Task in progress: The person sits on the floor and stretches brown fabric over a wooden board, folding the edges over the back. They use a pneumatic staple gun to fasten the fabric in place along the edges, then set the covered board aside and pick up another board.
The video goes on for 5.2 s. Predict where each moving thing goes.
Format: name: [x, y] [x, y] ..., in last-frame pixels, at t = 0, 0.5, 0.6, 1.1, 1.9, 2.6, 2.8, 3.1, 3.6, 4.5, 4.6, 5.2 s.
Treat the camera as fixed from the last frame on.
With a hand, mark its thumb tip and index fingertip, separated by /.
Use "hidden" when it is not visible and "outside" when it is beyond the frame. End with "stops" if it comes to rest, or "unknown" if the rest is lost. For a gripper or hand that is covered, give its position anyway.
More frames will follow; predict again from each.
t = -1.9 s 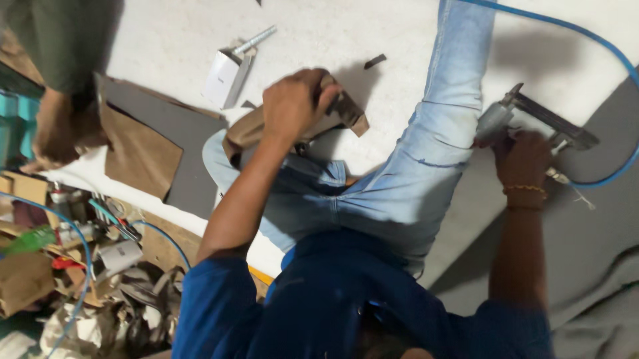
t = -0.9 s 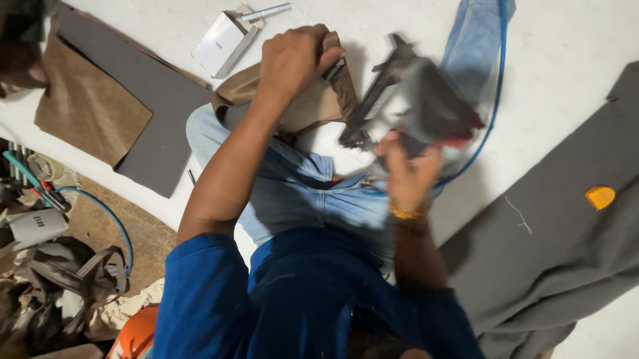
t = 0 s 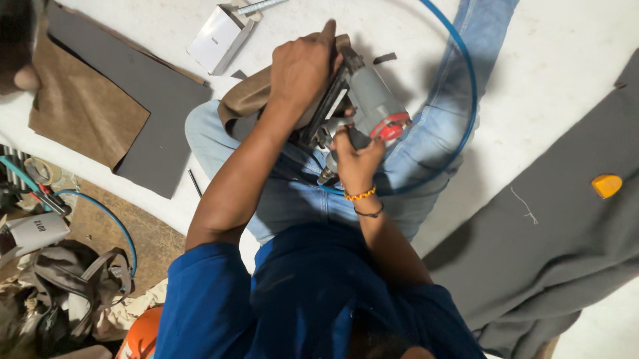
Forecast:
wooden board covered in brown fabric: [280, 95] [308, 87] [309, 86] [322, 86] [363, 108] [358, 107] [358, 111] [355, 115] [342, 116] [329, 115] [327, 108] [331, 108]
grey and red pneumatic staple gun: [361, 105] [511, 104] [532, 106] [519, 132] [517, 135] [517, 135] [517, 135] [517, 135] [517, 135] [517, 135] [517, 135] [523, 134]
left hand: [339, 54]/[328, 19] [318, 83]/[313, 17] [301, 96]/[308, 24] [322, 103]/[299, 46] [363, 130]/[342, 63] [356, 131]/[339, 61] [360, 133]/[340, 62] [351, 134]/[339, 69] [344, 57]/[357, 20] [340, 90]/[350, 43] [334, 91]/[345, 41] [310, 91]/[332, 42]
right hand: [340, 128]/[348, 116] [494, 142]/[531, 116] [516, 145]/[543, 123] [506, 142]/[514, 132] [400, 76]/[401, 71] [407, 49]/[390, 56] [406, 61]/[382, 82] [393, 52]/[375, 61] [379, 57]/[362, 57] [358, 49]/[346, 45] [351, 48]/[336, 52] [488, 161]/[516, 149]

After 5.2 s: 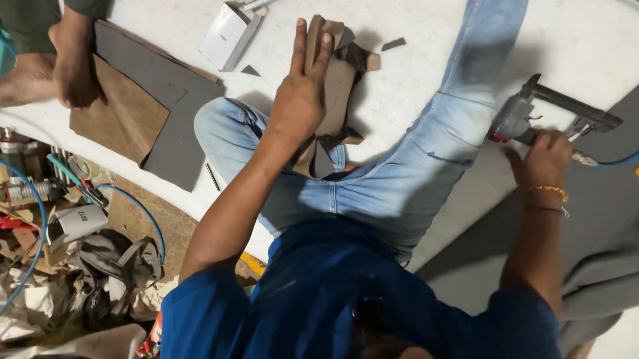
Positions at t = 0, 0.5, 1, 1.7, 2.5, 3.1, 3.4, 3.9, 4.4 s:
wooden board covered in brown fabric: [332, 98] [331, 92] [326, 90] [325, 91] [340, 94] [362, 103] [349, 101] [372, 92] [323, 127]
grey and red pneumatic staple gun: [547, 118] [590, 72] [374, 41] [390, 35] [567, 88] [532, 136] stops
left hand: [311, 83]/[328, 32] [310, 79]/[328, 28] [307, 78]/[321, 37] [303, 69]/[295, 14] [353, 112]/[314, 42] [361, 148]/[334, 101] [347, 147]/[334, 99] [381, 121]/[378, 81] [363, 128]/[355, 95]
right hand: [508, 148]/[540, 135] [574, 108]/[585, 99] [387, 70]/[390, 53] [400, 62]/[406, 45] [549, 116]/[562, 104] [427, 163]/[423, 151] [387, 190]/[398, 181] [374, 161]/[394, 141] [376, 132]/[373, 114]

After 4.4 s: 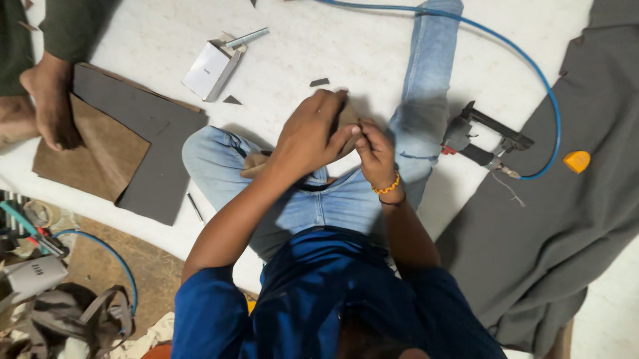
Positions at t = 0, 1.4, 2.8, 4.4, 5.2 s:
wooden board covered in brown fabric: [315, 135] [323, 149] [323, 161] [325, 156] [299, 145]
grey and red pneumatic staple gun: [482, 138] [482, 138] [482, 138] [482, 138] [479, 157]
left hand: [353, 128]/[343, 102] [380, 149]/[374, 142] [376, 177]/[358, 172] [376, 190]/[364, 187] [357, 195]/[347, 188]
right hand: [360, 137]/[355, 124] [360, 168]/[360, 159] [359, 188]/[369, 171] [462, 180]/[454, 175] [467, 170]/[482, 152]

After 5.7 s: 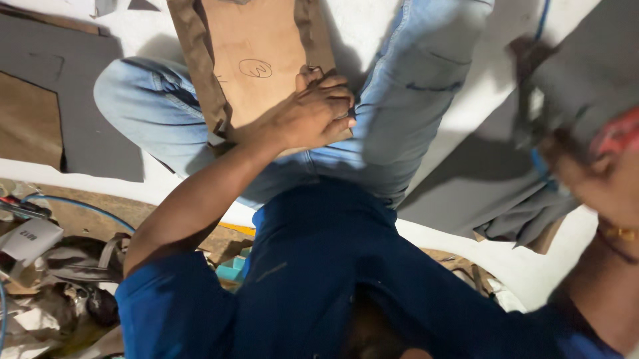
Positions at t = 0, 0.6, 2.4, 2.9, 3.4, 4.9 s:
wooden board covered in brown fabric: [258, 68] [255, 70] hidden hidden hidden [105, 3]
grey and red pneumatic staple gun: [579, 120] [380, 153] hidden hidden outside [530, 26]
right hand: [553, 137]/[560, 135] [396, 185]/[402, 165] unknown

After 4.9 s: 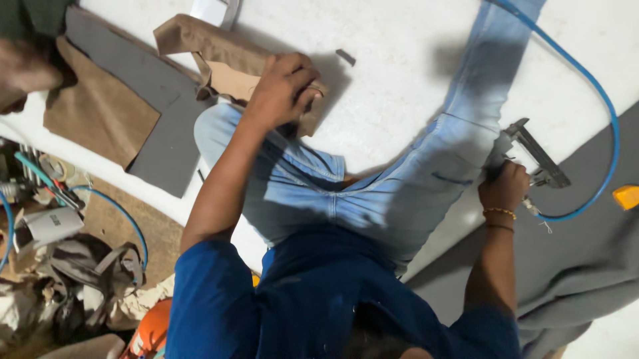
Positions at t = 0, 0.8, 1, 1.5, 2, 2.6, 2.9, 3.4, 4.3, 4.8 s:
wooden board covered in brown fabric: [245, 72] [234, 76] [232, 76] [275, 101] [321, 97] [320, 121] [310, 122] [321, 105] [349, 82] [354, 62]
grey and red pneumatic staple gun: [524, 160] [525, 161] [525, 160] [514, 170] stops
left hand: [316, 94]/[317, 76] [316, 111]/[316, 96] [317, 113]/[316, 92] [360, 120]/[367, 109] [417, 106]/[414, 94] [399, 157]/[396, 146] [398, 155]/[395, 145] [396, 128]/[396, 121] [325, 118]/[331, 108] [84, 202]/[64, 206]
right hand: [489, 168]/[503, 163] [498, 170]/[508, 158] [497, 169]/[510, 158] [549, 150]/[558, 147] [392, 130]/[395, 123] [294, 201]/[285, 193] [406, 93]/[422, 85] [430, 71]/[421, 76] [433, 80]/[437, 66] [412, 34]/[414, 39]

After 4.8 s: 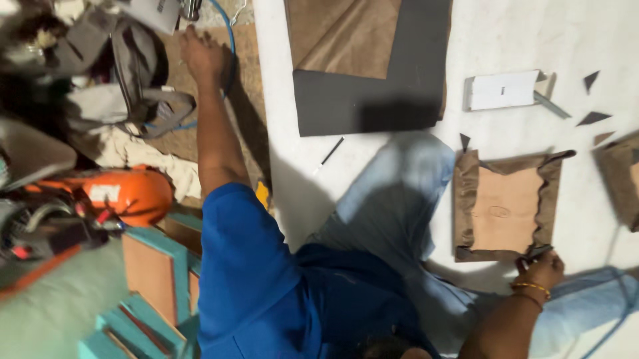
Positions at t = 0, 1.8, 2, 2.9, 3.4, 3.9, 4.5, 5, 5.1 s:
wooden board covered in brown fabric: [505, 207] [496, 200] [496, 200] [487, 202] [474, 221] [467, 232] [470, 238] [484, 219] [485, 213]
red-handled pincers: hidden [264, 94] [376, 219] [447, 273] [441, 269] [438, 286] [429, 275] [440, 266] [479, 287]
left hand: [212, 32]/[190, 11] [256, 101]/[272, 93] [399, 229]/[409, 231] [500, 236]/[535, 235] [484, 259]/[516, 262] [475, 276]/[510, 275] [488, 297]/[509, 279] [518, 273]/[522, 256] [520, 268]/[522, 249]
right hand: [558, 245]/[551, 244] [468, 228]/[507, 212] [372, 250]/[387, 220] [474, 303]/[472, 282] [452, 300]/[460, 273] [460, 310]/[453, 286] [446, 289]/[438, 277] [461, 278]/[458, 269] [496, 295]/[498, 287]

